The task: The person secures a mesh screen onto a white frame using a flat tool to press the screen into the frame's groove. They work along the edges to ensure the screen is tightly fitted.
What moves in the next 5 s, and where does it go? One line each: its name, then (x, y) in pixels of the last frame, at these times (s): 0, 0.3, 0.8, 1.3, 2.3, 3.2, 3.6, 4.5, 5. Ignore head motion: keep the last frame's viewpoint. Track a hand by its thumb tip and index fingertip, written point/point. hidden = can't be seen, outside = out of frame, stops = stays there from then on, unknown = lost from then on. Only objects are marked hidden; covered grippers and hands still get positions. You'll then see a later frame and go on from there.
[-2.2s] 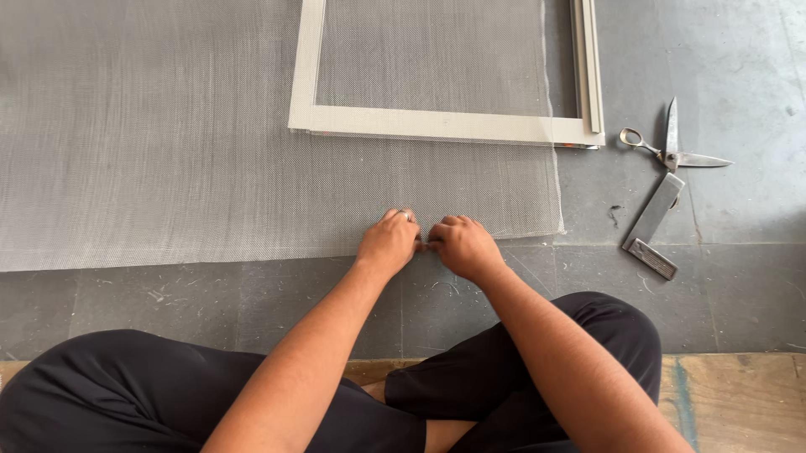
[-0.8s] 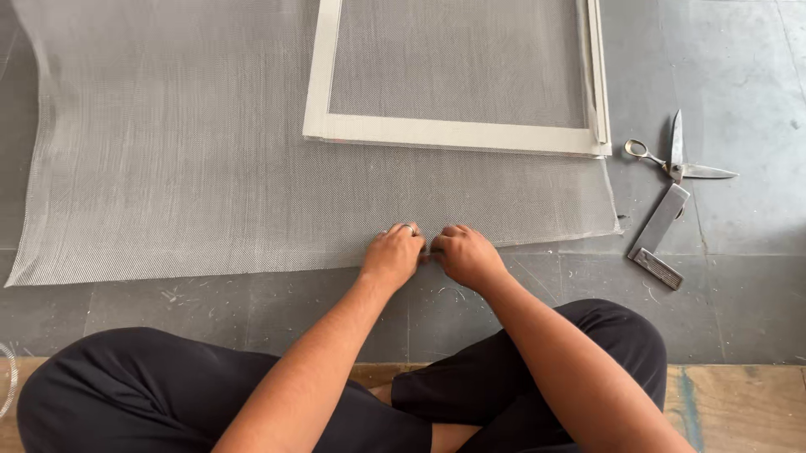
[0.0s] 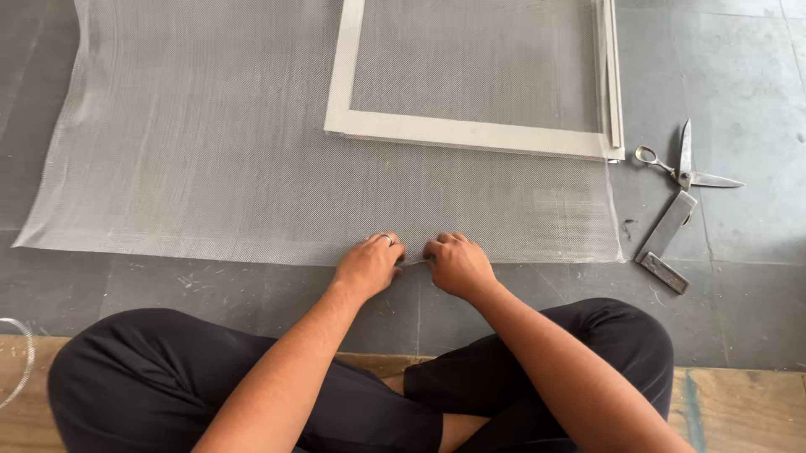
grey mesh screen sheet: (334, 132) (333, 127) (331, 138) (331, 132) (411, 109) (356, 140) (377, 139) (390, 136) (423, 132)
left hand: (400, 271)/(398, 257) (391, 251)/(398, 243) (388, 272)/(387, 255) (384, 247)/(384, 244) (418, 259)/(413, 241) (402, 248)/(405, 243) (404, 242)/(404, 235) (402, 236)/(395, 231) (397, 249)/(395, 239)
right hand: (428, 261)/(427, 256) (410, 256)/(412, 254) (421, 261)/(422, 257) (400, 259)/(408, 256) (652, 195)/(676, 195) (426, 251)/(426, 244) (421, 239)/(426, 237) (417, 235)/(421, 233) (416, 250)/(420, 242)

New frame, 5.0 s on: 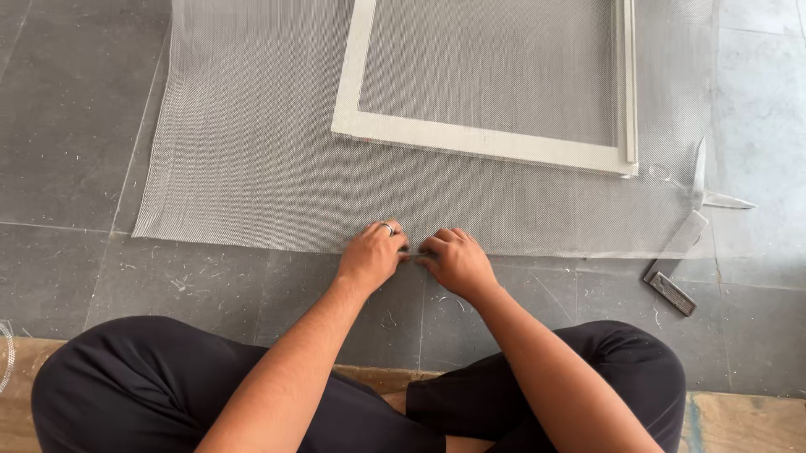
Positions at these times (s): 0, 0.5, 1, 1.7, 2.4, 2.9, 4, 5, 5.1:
grey mesh screen sheet: (441, 128) (463, 134) (466, 137) (494, 133) (511, 134) (533, 134) (548, 124) (556, 122) (560, 127)
left hand: (406, 256)/(403, 244) (406, 265)/(403, 246) (400, 245)/(398, 240) (400, 246)/(396, 239) (393, 239)/(388, 237) (395, 259)/(396, 248) (392, 231)/(390, 235) (376, 262)/(373, 241) (366, 264)/(363, 243)
right hand: (426, 258)/(431, 249) (446, 252)/(451, 248) (421, 250)/(429, 247) (424, 248)/(429, 247) (409, 249)/(414, 248) (414, 263)/(418, 255) (415, 241)/(421, 239) (410, 241)/(419, 239) (416, 246)/(419, 241)

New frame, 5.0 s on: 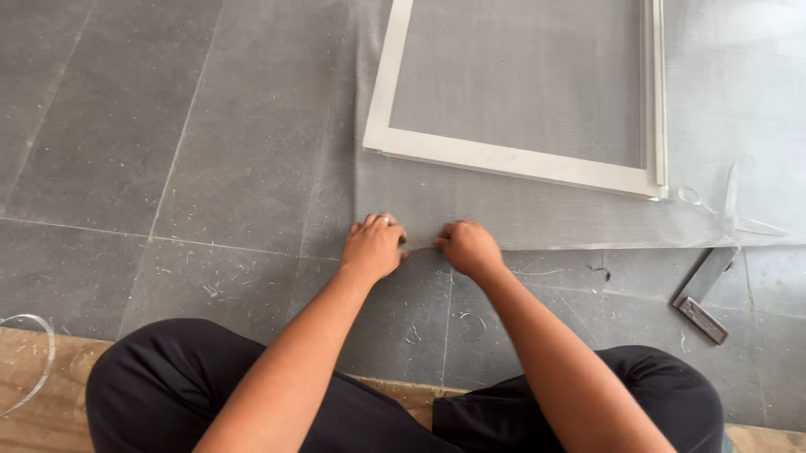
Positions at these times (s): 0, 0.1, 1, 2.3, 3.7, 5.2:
grey mesh screen sheet: (579, 126) (584, 129) (568, 129) (622, 83) (531, 39) (488, 109)
L-shaped metal try square: (703, 283) (703, 283) (703, 283) (703, 283) (703, 283) (731, 270)
left hand: (403, 256)/(401, 237) (394, 257)/(392, 237) (387, 228)/(385, 229) (302, 158)/(261, 148) (438, 72)/(417, 58) (355, 185)/(333, 174)
right hand: (436, 238)/(444, 236) (442, 242)/(444, 238) (413, 235)/(420, 235) (561, 238)/(588, 178) (585, 194)/(556, 196) (708, 314)/(733, 275)

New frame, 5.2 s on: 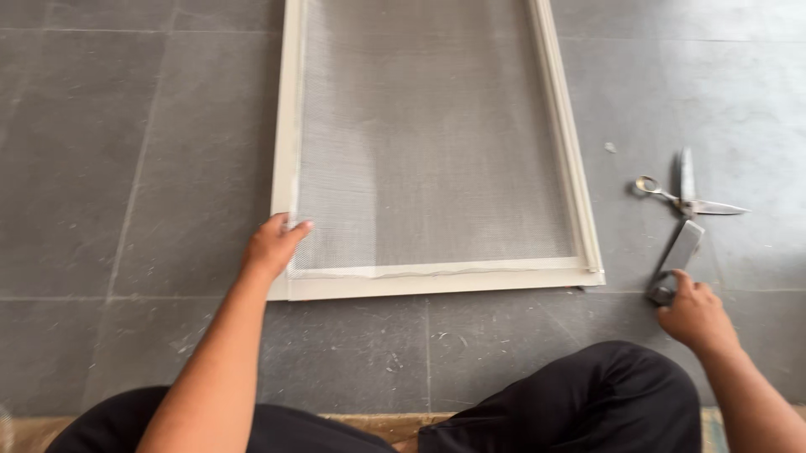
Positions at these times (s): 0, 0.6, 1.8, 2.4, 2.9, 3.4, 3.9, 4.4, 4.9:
grey mesh screen sheet: (431, 138) (423, 104) (401, 67) (401, 76) (410, 18) (411, 58) (416, 133) (425, 152) (427, 159)
L-shaped metal try square: (676, 260) (624, 197) (561, 111) (537, 30) (616, 12) (580, 146) (385, 202) (349, 210) (345, 209)
left hand: (311, 226)/(289, 217) (310, 223)/(285, 203) (275, 186)/(258, 168) (317, 200)/(300, 192) outside (296, 206)/(280, 189) (294, 184)/(274, 158) (297, 194)/(294, 164) (298, 196)/(290, 166)
right hand: (663, 305)/(680, 265) (608, 203)/(629, 185) (537, 162)/(554, 114) (540, 100)/(532, 47) (582, 59)/(606, 20) (574, 156)/(582, 139) (399, 197)/(404, 206) (360, 205)/(368, 212) (356, 207)/(362, 214)

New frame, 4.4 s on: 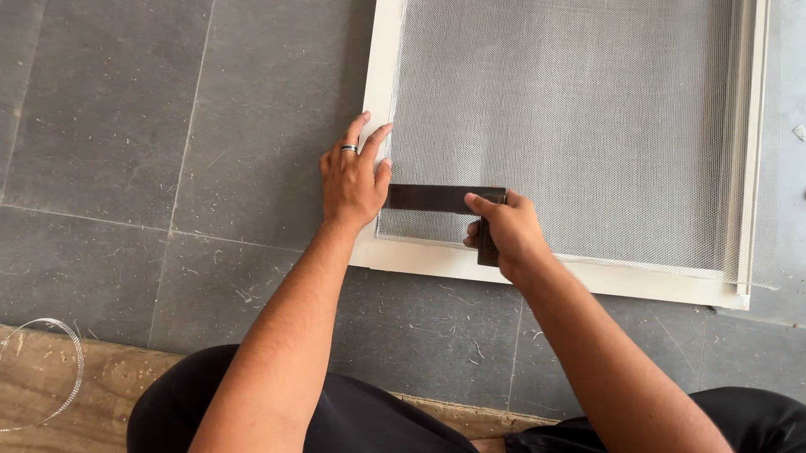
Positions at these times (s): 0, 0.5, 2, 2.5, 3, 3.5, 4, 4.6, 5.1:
grey mesh screen sheet: (567, 132) (564, 141) (559, 139) (559, 138) (566, 127) (568, 121) (571, 122) (560, 120) (549, 109)
L-shaped metal try square: (456, 201) (453, 203) (437, 208) (449, 218) (446, 181) (410, 175) (412, 178) (580, 186) (755, 193)
left hand: (386, 162)/(386, 123) (386, 164)/(381, 125) (387, 163)/(381, 129) (387, 162)/(380, 130) (387, 164)/(379, 129) (395, 165)/(382, 128) (395, 165)/(381, 128) (385, 164)/(375, 133) (465, 236)/(457, 211)
right hand: (470, 196)/(476, 203) (467, 201)/(470, 207) (431, 209)/(440, 217) (455, 217)/(458, 225) (468, 173)/(472, 167) (415, 162)/(429, 150) (413, 165)/(425, 158) (392, 207)/(389, 177) (765, 195)/(778, 201)

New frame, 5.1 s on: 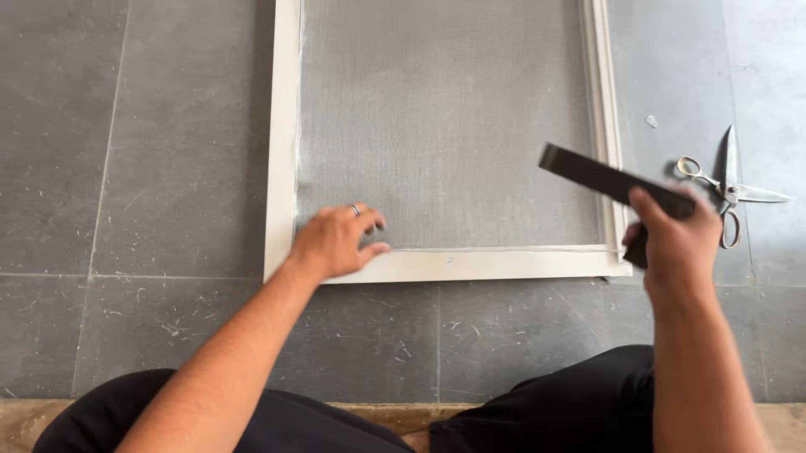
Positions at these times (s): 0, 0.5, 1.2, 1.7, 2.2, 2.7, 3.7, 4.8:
grey mesh screen sheet: (447, 126) (455, 128) (462, 132) (447, 134) (406, 148) (398, 155) (389, 150) (398, 170)
white window frame: (445, 136) (445, 136) (445, 136) (457, 149) (428, 167) (417, 176) stops
L-shaped metal try square: (620, 186) (650, 165) (662, 168) (604, 196) (557, 203) (546, 201) hidden (496, 240)
left hand: (385, 250)/(377, 227) (418, 250)/(407, 241) (456, 250)/(442, 243) (476, 261)/(469, 258) (511, 281)/(501, 274) (524, 286)/(513, 278) (486, 285)/(478, 274) (433, 270)/(432, 262)
right hand: (627, 187)/(638, 191) (658, 170)/(667, 181) (676, 181)/(679, 185) (626, 202)/(622, 201) (576, 202)/(572, 202) (565, 198)/(567, 198) (511, 257)/(519, 242) (508, 236)/(511, 222)

